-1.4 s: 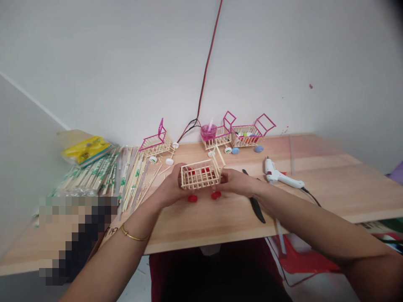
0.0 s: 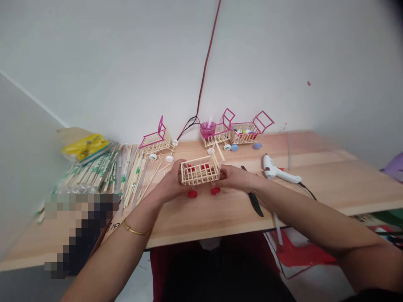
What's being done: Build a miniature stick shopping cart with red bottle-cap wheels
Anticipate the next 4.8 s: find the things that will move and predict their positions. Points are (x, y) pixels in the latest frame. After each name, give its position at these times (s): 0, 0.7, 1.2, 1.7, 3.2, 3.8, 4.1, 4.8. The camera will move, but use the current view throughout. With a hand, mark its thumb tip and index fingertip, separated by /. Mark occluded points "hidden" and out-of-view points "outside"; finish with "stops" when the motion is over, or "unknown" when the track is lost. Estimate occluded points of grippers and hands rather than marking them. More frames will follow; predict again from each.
left hand: (194, 189)/(189, 165) (193, 197)/(183, 154) (196, 191)/(186, 153) (194, 185)/(190, 160) stops
right hand: (212, 188)/(206, 177) (224, 181)/(221, 171) (214, 187)/(211, 177) (212, 188)/(207, 179) stops

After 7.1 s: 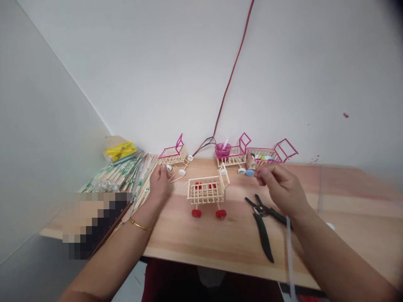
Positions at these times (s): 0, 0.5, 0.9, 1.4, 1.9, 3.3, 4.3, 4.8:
left hand: (165, 165)/(168, 174) (175, 169)/(169, 181) (176, 171)/(168, 180) (178, 172)/(173, 175) (187, 186)/(190, 182) (176, 174)/(177, 171) (179, 174)/(179, 172) (183, 175)/(181, 164)
right hand: (263, 168)/(259, 177) (262, 169)/(280, 183) (269, 163)/(280, 178) (278, 160)/(285, 175) (271, 162)/(278, 175) (265, 165)/(273, 174) (266, 165)/(271, 172) (242, 187)/(251, 194)

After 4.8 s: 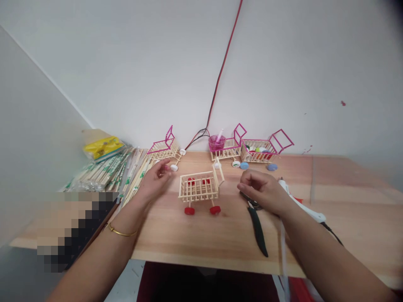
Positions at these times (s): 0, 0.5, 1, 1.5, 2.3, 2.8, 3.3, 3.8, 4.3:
left hand: (174, 172)/(171, 160) (183, 210)/(181, 162) (189, 212)/(185, 164) (189, 207)/(187, 166) (189, 204)/(188, 167) (190, 204)/(189, 168) (189, 216)/(181, 162) (186, 217)/(181, 165) (189, 216)/(182, 166)
right hand: (237, 183)/(246, 189) (228, 207)/(227, 202) (222, 214)/(220, 207) (220, 213)/(218, 208) (216, 213)/(214, 214) stops

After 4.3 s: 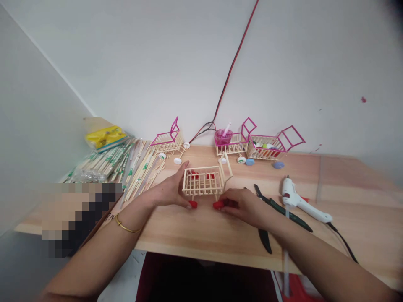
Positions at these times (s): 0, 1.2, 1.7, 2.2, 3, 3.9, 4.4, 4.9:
stick cart with red wheels: (203, 183) (207, 181) (206, 181) (205, 181) (200, 177) (198, 170) stops
left hand: (193, 210)/(186, 160) (196, 202)/(193, 160) (196, 205)/(191, 159) (193, 208)/(186, 158) (186, 197)/(178, 153) (181, 175)/(174, 150) (178, 171)/(173, 150) (181, 169)/(174, 175)
right hand: (220, 208)/(219, 207) (227, 192)/(228, 189) (227, 194)/(229, 191) (224, 206)/(221, 203) (224, 230)/(208, 205) (227, 240)/(212, 221) (225, 208)/(222, 210) (221, 206)/(208, 195)

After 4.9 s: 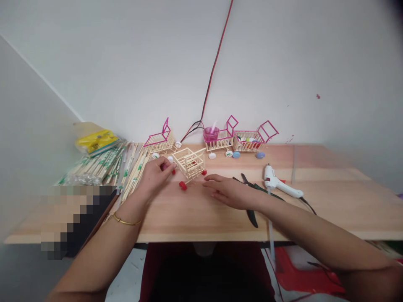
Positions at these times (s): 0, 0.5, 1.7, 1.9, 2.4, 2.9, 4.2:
left hand: (175, 165)/(169, 171) (185, 191)/(179, 185) (187, 190)/(181, 162) stops
right hand: (214, 194)/(202, 186) (206, 198)/(197, 191) (215, 171)/(213, 163) (211, 178)/(203, 166) (211, 176)/(201, 170) (212, 177)/(201, 170) (211, 177)/(203, 173)

